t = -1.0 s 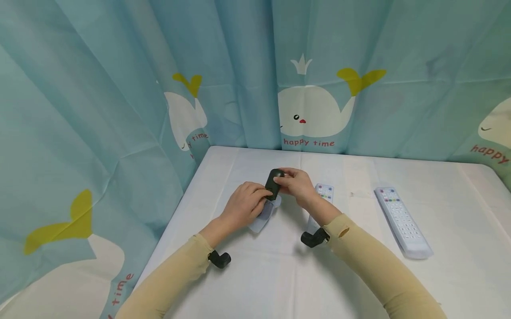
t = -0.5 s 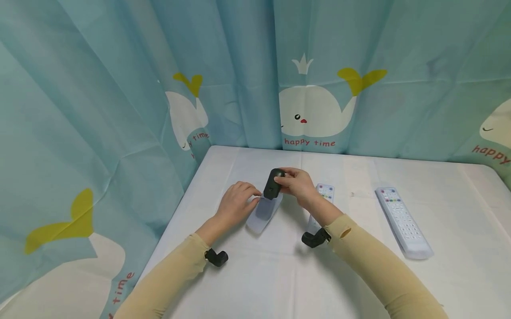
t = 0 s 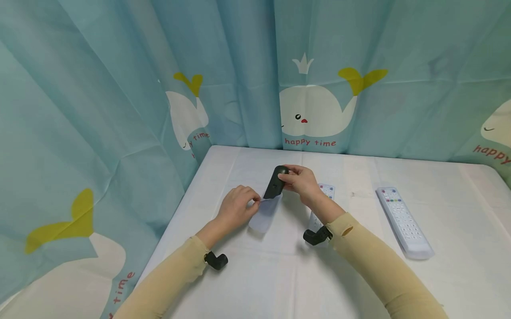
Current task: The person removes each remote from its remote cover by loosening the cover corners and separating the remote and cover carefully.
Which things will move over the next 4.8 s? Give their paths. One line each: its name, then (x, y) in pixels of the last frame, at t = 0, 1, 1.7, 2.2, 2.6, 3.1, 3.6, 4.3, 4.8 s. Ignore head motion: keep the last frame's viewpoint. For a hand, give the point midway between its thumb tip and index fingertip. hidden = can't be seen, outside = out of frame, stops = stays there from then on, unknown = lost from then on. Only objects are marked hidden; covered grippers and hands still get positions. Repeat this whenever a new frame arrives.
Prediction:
small translucent remote cover: (265, 213) (260, 223) (266, 214) (266, 211) (269, 211) (270, 211) (269, 212) (269, 214) (266, 216)
left hand: (258, 202) (274, 202) (270, 197) (267, 201) (268, 203) (267, 203) (268, 200) (269, 201) (266, 204)

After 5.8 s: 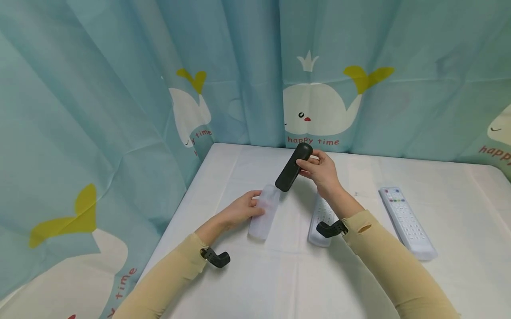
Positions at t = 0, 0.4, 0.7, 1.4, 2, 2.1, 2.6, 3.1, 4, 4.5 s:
black remote control: (293, 167) (288, 171) (281, 173) (265, 180) (256, 187) (256, 188) (256, 196) stops
small translucent remote cover: (264, 212) (255, 208) (248, 204) (237, 197) stops
left hand: (264, 202) (255, 197) (247, 192) (236, 186) (238, 186) (238, 187) (235, 186) (234, 187) (237, 176) (255, 177)
right hand: (301, 156) (292, 161) (283, 167) (265, 183) (258, 188) (259, 189) (259, 201) (257, 206) (271, 197) (304, 187)

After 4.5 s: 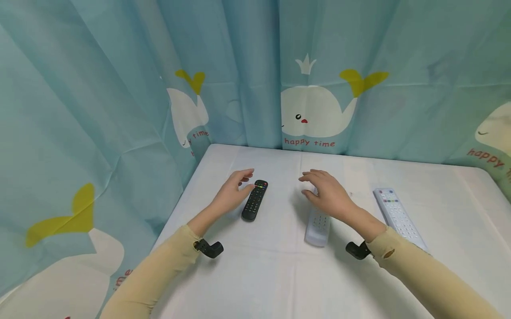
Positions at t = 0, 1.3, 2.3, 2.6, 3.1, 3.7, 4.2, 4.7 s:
white remote control: (319, 217) (319, 217) (322, 213) (323, 214) (325, 205) (331, 190) (332, 182) (332, 180)
larger translucent remote cover: (319, 221) (319, 221) (321, 215) (323, 216) (327, 208) (333, 193) (334, 184) (334, 183)
left hand: (253, 178) (308, 205) (315, 207) (316, 208) (318, 197) (321, 184) (321, 177) (321, 177)
right hand: (302, 187) (335, 199) (332, 206) (331, 207) (333, 194) (333, 182) (335, 176) (335, 176)

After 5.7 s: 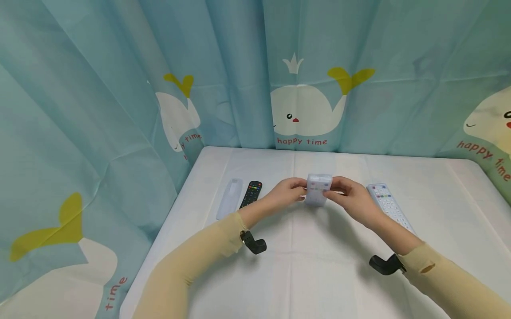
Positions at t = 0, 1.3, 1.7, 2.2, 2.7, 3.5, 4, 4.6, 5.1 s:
white remote control: (318, 189) (316, 221) (315, 226) (313, 215) (313, 203) (317, 188) stops
larger translucent remote cover: (318, 191) (316, 223) (315, 228) (313, 217) (313, 206) (317, 190) stops
left hand: (309, 188) (313, 217) (313, 219) (308, 204) (309, 196) (311, 183) (314, 179) (316, 167) (316, 168)
right hand: (324, 189) (329, 207) (321, 214) (320, 202) (321, 192) (325, 181) (326, 181) (329, 165) (329, 166)

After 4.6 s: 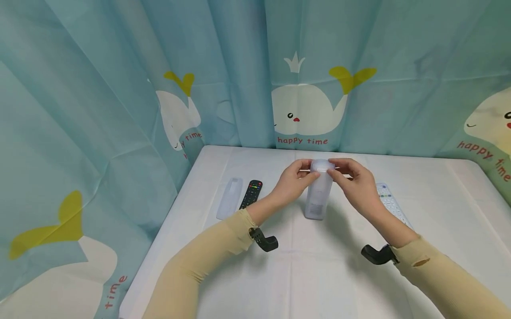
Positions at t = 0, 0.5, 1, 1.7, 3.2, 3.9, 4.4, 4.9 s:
left hand: (317, 167) (317, 168) (318, 169) (318, 171) (313, 168) (311, 173) (310, 176) (309, 180)
right hand: (330, 165) (330, 166) (333, 166) (327, 169) (329, 168) (329, 169) (329, 179) (329, 181)

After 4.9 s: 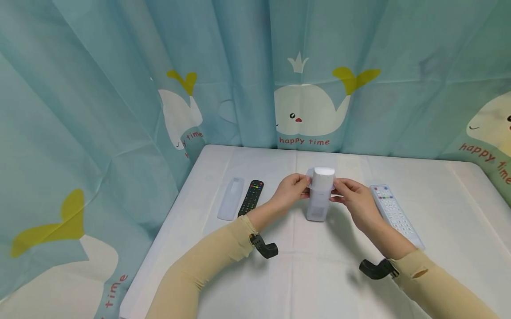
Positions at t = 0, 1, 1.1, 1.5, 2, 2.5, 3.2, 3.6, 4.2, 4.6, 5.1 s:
left hand: (311, 180) (309, 192) (309, 192) (310, 197) (311, 194) (311, 192) (310, 193) (309, 193) (305, 201) stops
right hand: (331, 182) (331, 188) (331, 189) (329, 196) (332, 196) (330, 197) (331, 191) (331, 192) (330, 200) (329, 202) (334, 178)

